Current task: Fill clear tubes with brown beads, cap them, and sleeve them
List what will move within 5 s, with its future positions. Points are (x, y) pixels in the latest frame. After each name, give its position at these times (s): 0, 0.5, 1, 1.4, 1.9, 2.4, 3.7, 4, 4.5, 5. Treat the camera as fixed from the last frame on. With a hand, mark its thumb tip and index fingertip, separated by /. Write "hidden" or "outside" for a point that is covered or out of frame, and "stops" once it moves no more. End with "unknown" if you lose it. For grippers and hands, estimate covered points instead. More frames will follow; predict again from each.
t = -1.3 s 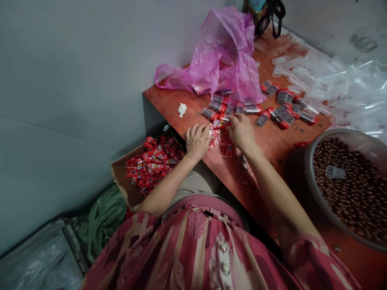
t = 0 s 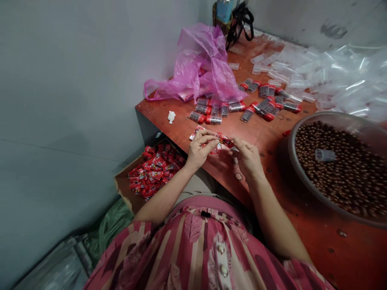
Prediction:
red-capped tube of beads: (231, 154) (231, 154) (231, 154) (231, 154) (231, 154) (231, 154) (237, 153) (233, 150) (228, 149) (168, 155)
red printed sleeve: (223, 143) (223, 141) (223, 143) (219, 146) (220, 145) (215, 149) (226, 143) (225, 142) (225, 145) (162, 153)
left hand: (219, 141)/(219, 140) (219, 145)/(220, 144) (223, 145)/(224, 143) (220, 143)/(216, 151) (219, 144)/(217, 151) (210, 139)/(208, 145) (221, 138)/(218, 135) (230, 144)/(227, 143) (234, 153)/(232, 153) (171, 155)/(183, 153)
right hand: (233, 139)/(228, 142) (232, 144)/(232, 146) (233, 143)/(229, 150) (230, 141)/(230, 153) (229, 144)/(230, 153) (243, 149)/(236, 140) (231, 158)/(237, 153) (233, 155)/(233, 149) (231, 155)/(233, 147) (224, 155)/(224, 143)

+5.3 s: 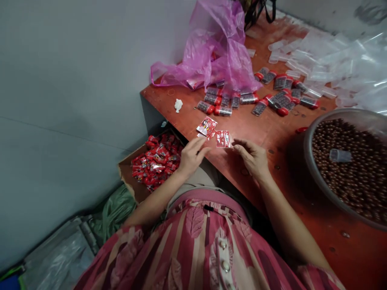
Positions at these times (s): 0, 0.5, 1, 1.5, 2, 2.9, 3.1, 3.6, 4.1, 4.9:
red-capped tube of beads: (223, 111) (223, 111) (223, 111) (223, 111) (223, 111) (222, 111) (225, 109) (221, 145) (227, 143) (229, 142)
red printed sleeve: (223, 139) (224, 134) (220, 131) (204, 135) (189, 136) (208, 136) (200, 138) (196, 130) (207, 131) (224, 120)
left hand: (211, 149)/(209, 140) (223, 142)/(224, 135) (221, 137)/(221, 140) (207, 133)/(206, 139) (203, 140)/(198, 145) (212, 140)/(212, 147) (208, 137)/(207, 144) (204, 127)/(203, 131) (215, 126)/(216, 132) (228, 130)/(228, 131)
right hand: (236, 145)/(233, 140) (234, 136)/(233, 133) (224, 135)/(230, 126) (216, 131)/(222, 129) (214, 126)/(214, 120) (222, 116)/(219, 112) (226, 113)/(225, 107) (223, 150)/(222, 148) (229, 149)/(226, 148) (233, 145)/(229, 144)

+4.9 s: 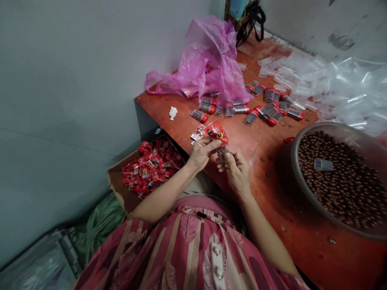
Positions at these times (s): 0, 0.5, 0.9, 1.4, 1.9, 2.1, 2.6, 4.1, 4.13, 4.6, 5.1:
red-capped tube of beads: (222, 151) (224, 150) (226, 152) (225, 153) (224, 170) (220, 166) (220, 153) hidden hidden hidden hidden
red printed sleeve: (216, 133) (218, 134) (223, 136) (223, 137) (230, 157) (226, 151) (216, 137) hidden hidden hidden hidden
red printed sleeve: (212, 142) (212, 142) (212, 142) (212, 142) (212, 142) (212, 142) hidden (211, 141) (211, 141) (212, 144) (197, 145)
left hand: (221, 141)/(221, 141) (226, 141)/(224, 146) (232, 145)/(230, 152) (230, 144)/(229, 151) (235, 166)/(221, 169) (230, 159)/(217, 165) (224, 142)/(221, 146) (207, 151)/(207, 149) (208, 151)/(207, 148) (217, 145)/(211, 153) (201, 143)/(200, 146)
right hand: (226, 155)/(222, 154) (228, 155)/(226, 152) (231, 155)/(231, 155) (229, 158)/(228, 158) (232, 144)/(235, 148) (236, 139)/(234, 141) (221, 162)/(224, 160) (221, 141)/(220, 142) (222, 141)/(220, 142) (244, 123)/(243, 128) (241, 124)/(245, 125)

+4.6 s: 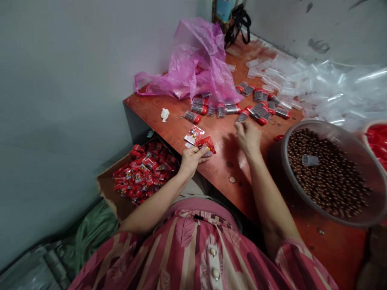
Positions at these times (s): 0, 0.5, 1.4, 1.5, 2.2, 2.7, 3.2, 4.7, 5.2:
red-capped tube of beads: (243, 117) (238, 120) (210, 157) (211, 156) (213, 156) (213, 158) (213, 157) hidden hidden
red printed sleeve: (206, 146) (191, 147) (203, 143) (204, 142) (208, 143) (210, 141) (212, 143) hidden hidden
left hand: (211, 147)/(206, 154) (196, 145)/(195, 148) (206, 144)/(207, 146) (210, 146)/(209, 148) (216, 149)/(215, 152) (217, 153)/(220, 151) (216, 150)/(214, 155) (150, 161)/(144, 155) (150, 166)/(147, 159)
right hand: (237, 124)/(236, 128) (234, 125)/(238, 126) (212, 163)/(218, 161) (212, 163)/(219, 161) (215, 161)/(220, 161) (217, 162)/(222, 163) (216, 161)/(221, 162) (205, 163)/(207, 158) (207, 162)/(207, 159)

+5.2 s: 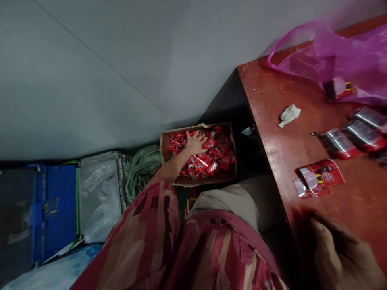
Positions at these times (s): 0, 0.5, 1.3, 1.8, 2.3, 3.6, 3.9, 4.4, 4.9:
red-capped tube of beads: outside outside outside outside outside outside outside outside (342, 241)
red printed sleeve: (308, 189) (308, 189) (308, 189) (318, 191) (321, 212) (335, 222) (335, 216) (338, 217) (359, 220)
left hand: (207, 150)/(206, 140) (211, 150)/(210, 136) (220, 152)/(218, 144) (326, 196)/(337, 184) (305, 241)/(315, 224) (351, 231)/(326, 229) (363, 232)/(328, 222) (368, 230)/(326, 217) outside/(348, 222)

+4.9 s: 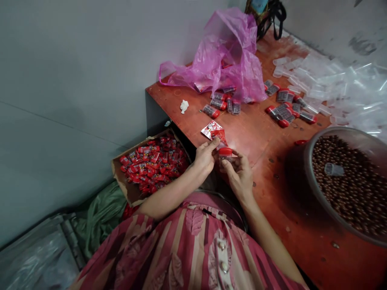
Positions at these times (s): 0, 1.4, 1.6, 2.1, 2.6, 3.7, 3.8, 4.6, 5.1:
red-capped tube of beads: (226, 155) (235, 155) (236, 158) (234, 152) (233, 151) (227, 153) (228, 156) (226, 158) (240, 154)
red printed sleeve: (218, 139) (232, 139) (233, 141) (234, 137) (232, 138) (226, 139) (227, 141) (221, 144) (237, 138)
left hand: (221, 137)/(217, 142) (242, 149)/(238, 152) (243, 152)/(241, 156) (238, 146)/(236, 150) (227, 142)/(230, 145) (233, 148)/(232, 152) (236, 152)/(233, 155) (230, 154)/(233, 157) (198, 168)/(194, 176)
right hand: (224, 161)/(230, 150) (236, 159)/(247, 148) (238, 158)/(248, 149) (234, 159)/(243, 152) (235, 158)/(244, 151) (228, 160)/(238, 151) (230, 160)/(239, 152) (232, 158)/(238, 153) (240, 156)/(238, 151)

